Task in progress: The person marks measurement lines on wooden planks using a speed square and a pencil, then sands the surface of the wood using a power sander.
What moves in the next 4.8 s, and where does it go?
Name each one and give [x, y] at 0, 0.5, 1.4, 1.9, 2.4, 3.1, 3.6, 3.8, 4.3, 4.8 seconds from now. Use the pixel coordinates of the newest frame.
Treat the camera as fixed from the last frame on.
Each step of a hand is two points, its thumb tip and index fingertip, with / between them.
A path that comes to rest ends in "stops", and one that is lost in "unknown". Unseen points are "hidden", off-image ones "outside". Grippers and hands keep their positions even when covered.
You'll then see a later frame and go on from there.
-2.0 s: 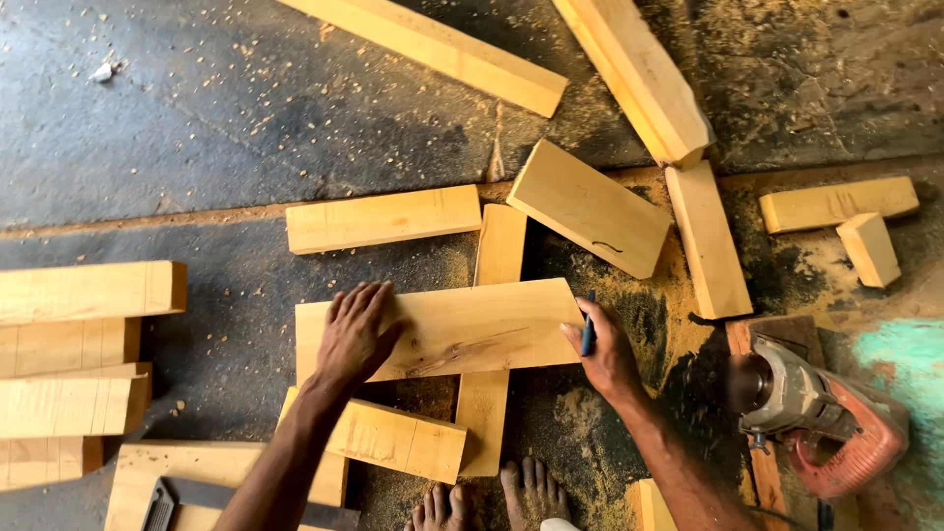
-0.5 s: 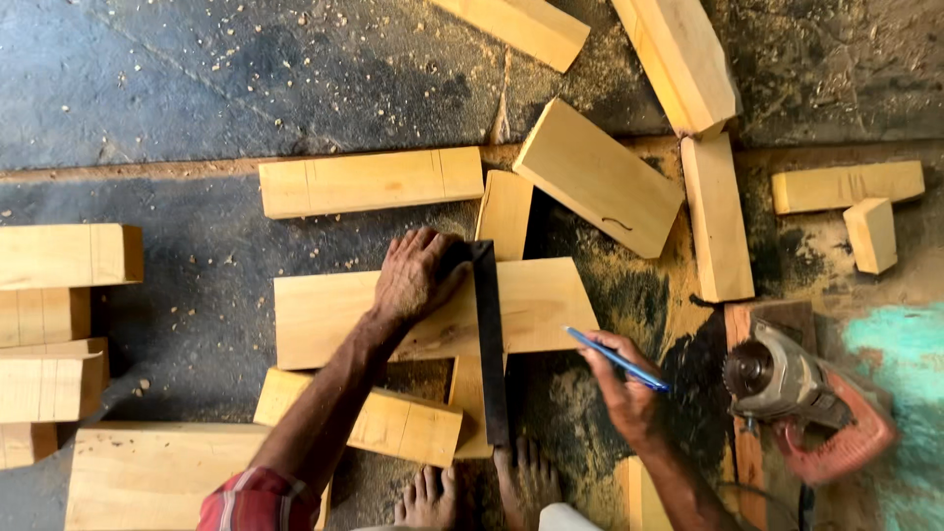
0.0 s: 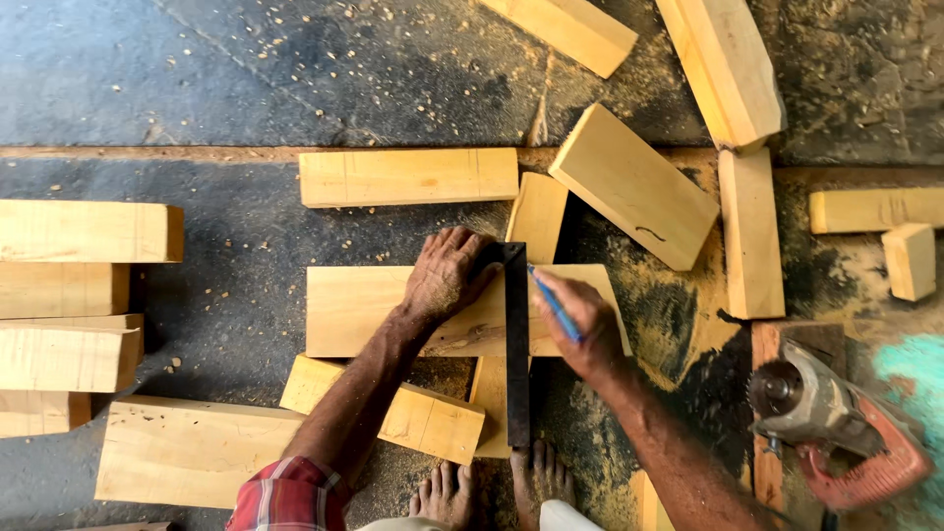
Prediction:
wide wooden plank with dark knot: [465, 311] [465, 311] [462, 322] [508, 301] [518, 307] [516, 307] [519, 304] [517, 305] [517, 307] [505, 334]
black try square: [516, 317] [466, 322] [182, 460] stops
blue pen: [556, 307] [629, 392] [593, 494] stops
red and grey power saw: [835, 420] [835, 420] [835, 420] [852, 421] [839, 434] [687, 457] [681, 454] [679, 454] [679, 423] [662, 429]
left hand: [495, 265]/[487, 241] [416, 280]/[417, 252] [368, 310]/[297, 280] [481, 352]/[531, 316] [482, 330]/[535, 298] [489, 327]/[538, 294] [491, 331]/[536, 296] [492, 335]/[537, 296] [497, 339]/[537, 300] [485, 380]/[533, 327]
right hand: [541, 292]/[540, 274] [604, 387]/[598, 377] [664, 441]/[674, 419] [876, 453]/[876, 451] [883, 452]/[873, 427] [690, 475]/[684, 445] [682, 468]/[675, 445] [683, 465]/[678, 435] [679, 434]/[680, 417] [673, 446]/[669, 425]

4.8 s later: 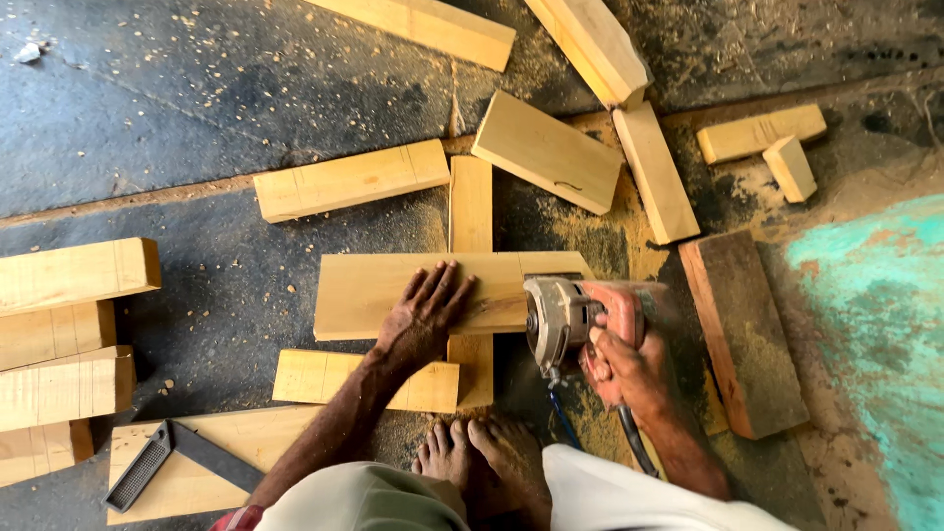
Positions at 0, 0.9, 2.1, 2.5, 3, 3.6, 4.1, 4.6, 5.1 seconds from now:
wide wooden plank with dark knot: [454, 294] [449, 293] [455, 287] [446, 237] [445, 247] [441, 249] [438, 246] [411, 247] [416, 238]
red and grey power saw: [590, 327] [580, 295] [684, 238] [628, 299] [586, 304] [580, 287] [572, 254] [570, 220] [654, 240]
left hand: [444, 336]/[471, 274] [442, 324]/[467, 275] [441, 305]/[456, 269] [463, 265]/[460, 208] [412, 276]/[458, 237] [414, 282]/[458, 238] [411, 281]/[457, 236] [412, 276]/[458, 234] [429, 282]/[454, 226]
right hand: [599, 336]/[597, 325] [583, 302]/[586, 289] [727, 243]/[713, 215] [653, 309]/[648, 283] [584, 315]/[581, 295] [578, 303]/[576, 287] [568, 266]/[570, 253] [562, 220]/[565, 210] [666, 238]/[665, 218]

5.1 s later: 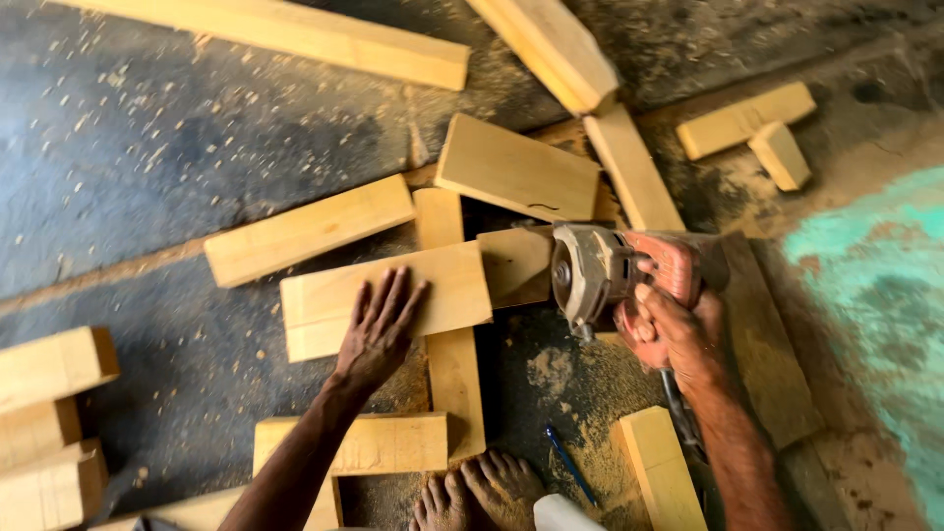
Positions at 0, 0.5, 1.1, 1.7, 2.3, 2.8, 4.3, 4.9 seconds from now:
wide wooden plank with dark knot: [386, 301] [384, 271] [351, 228] [386, 343] [386, 343] [386, 343] [386, 343] [389, 335]
blue pen: [569, 465] [569, 465] [569, 465] [569, 465] hidden hidden [553, 423] [499, 354]
red and grey power saw: [634, 283] [753, 330] [723, 311] [740, 335] [732, 351] stops
narrow wooden block with pencil lines and scuffs: [351, 444] [351, 444] [351, 444] [351, 444] [369, 450] [400, 405] [390, 405] [389, 406]
left hand: [406, 343]/[423, 286] [401, 286]/[409, 251] [336, 236]/[311, 233] [318, 384]/[326, 396] [286, 454]/[269, 461] [298, 426]/[289, 405] [287, 422]/[288, 405] [288, 422]/[288, 403]
right hand: [642, 292]/[641, 266] [791, 330]/[788, 314] [755, 338]/[751, 338] [715, 374]/[728, 360] [447, 479]/[449, 453] [482, 420]/[493, 385] [547, 428]/[540, 431] [479, 360]/[490, 325]

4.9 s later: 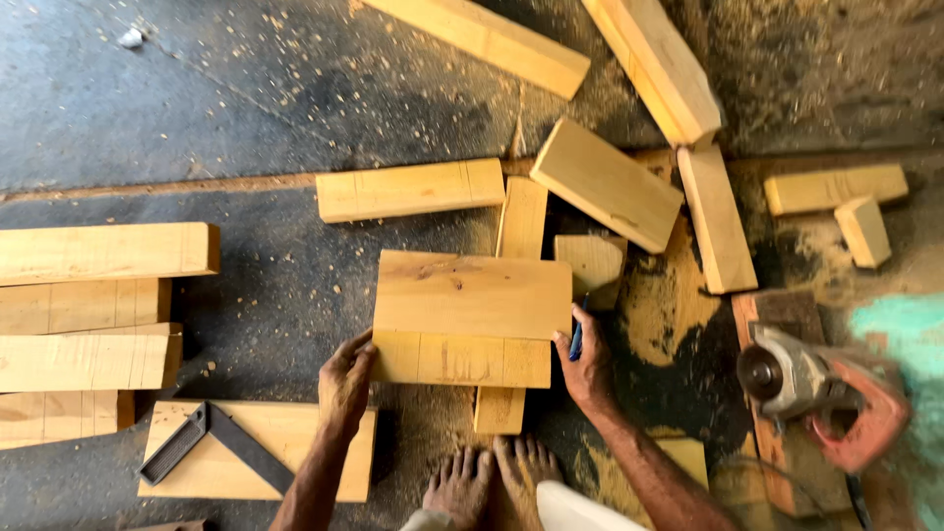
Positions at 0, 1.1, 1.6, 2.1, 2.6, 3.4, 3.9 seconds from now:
wide wooden plank with dark knot: [474, 295] [524, 326] [529, 320] stops
blue pen: [577, 336] [610, 385] [616, 365] [643, 389] [623, 396] [636, 400] [619, 417]
narrow wooden block with pencil lines and scuffs: [460, 360] [509, 390] [511, 390] [510, 390] [511, 389] [518, 407] [517, 402]
left hand: [370, 349]/[370, 333] [421, 379]/[416, 359] [426, 378]/[419, 358] [426, 377]/[420, 358] [425, 379]/[417, 358] [438, 401]/[431, 378] [438, 395]/[432, 374]
right hand: [556, 337]/[574, 307] [586, 401]/[609, 363] [617, 365]/[598, 356] [628, 375]/[622, 364] [597, 397]/[619, 362] [612, 399]/[638, 363] [598, 418]/[620, 385]

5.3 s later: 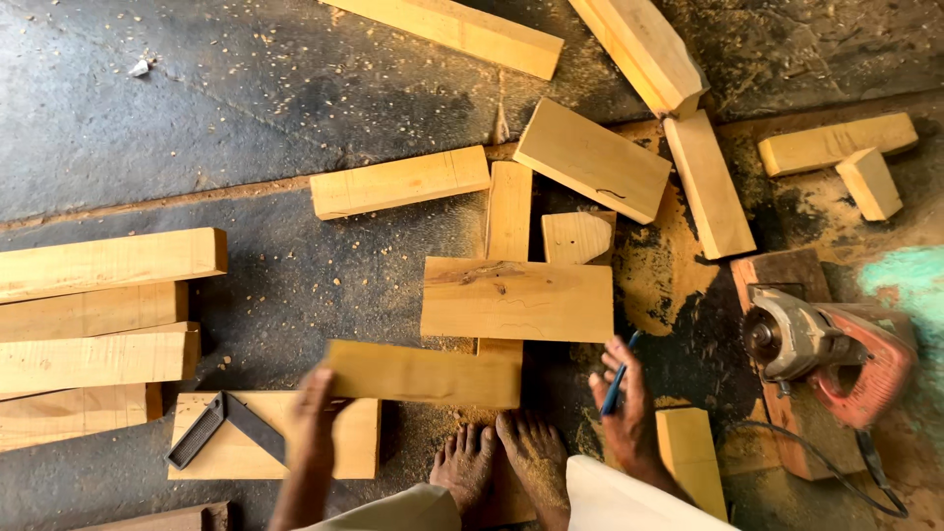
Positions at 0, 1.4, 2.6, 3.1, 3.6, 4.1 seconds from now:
wide wooden plank with dark knot: [516, 299] [511, 308] [441, 271] [446, 279] [440, 284] [436, 292]
blue pen: [619, 375] [605, 350] [633, 347] [580, 225] [597, 295] [724, 276]
narrow wooden block with pencil lines and scuffs: [423, 375] [292, 369] stops
small angled wooden offcut: [578, 237] [578, 237] [578, 237] [575, 246] [579, 290] [659, 278]
left hand: [484, 482]/[478, 426] [413, 340]/[420, 339] [490, 280]/[469, 231] [453, 364]/[433, 302] [433, 357]/[422, 315] [322, 389]/[289, 365]
right hand: [594, 379]/[615, 343] [587, 352]/[614, 316] [619, 334]/[615, 321] [574, 280]/[572, 201] [581, 306]/[590, 274] [699, 270]/[707, 276]

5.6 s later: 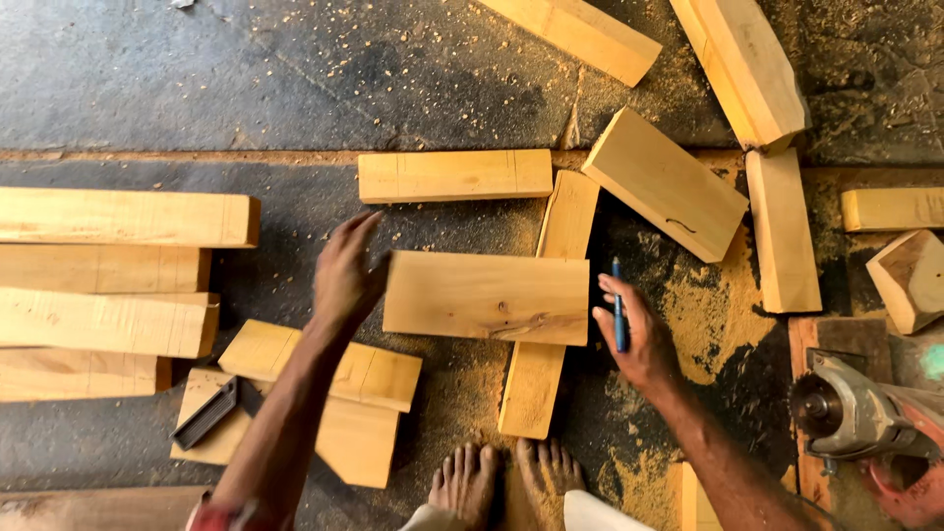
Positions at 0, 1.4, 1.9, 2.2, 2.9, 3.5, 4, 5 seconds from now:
blue pen: [619, 307] [604, 274] [625, 251] [593, 265] [612, 277] stops
narrow yellow wooden block with pencil lines: [454, 176] [494, 238] [479, 203] [481, 218] [489, 243] stops
left hand: [391, 256]/[374, 214] [533, 230]/[505, 216] [527, 267]/[512, 238] [524, 219]/[494, 195] [523, 232]/[494, 221] [522, 230]/[495, 220] [522, 230]/[496, 220] [512, 222]/[501, 225]
right hand: [596, 315]/[604, 280] [581, 264]/[591, 245] [605, 252]/[613, 226] [570, 264]/[581, 237] [586, 269]/[599, 254] [586, 265]/[591, 253] stops

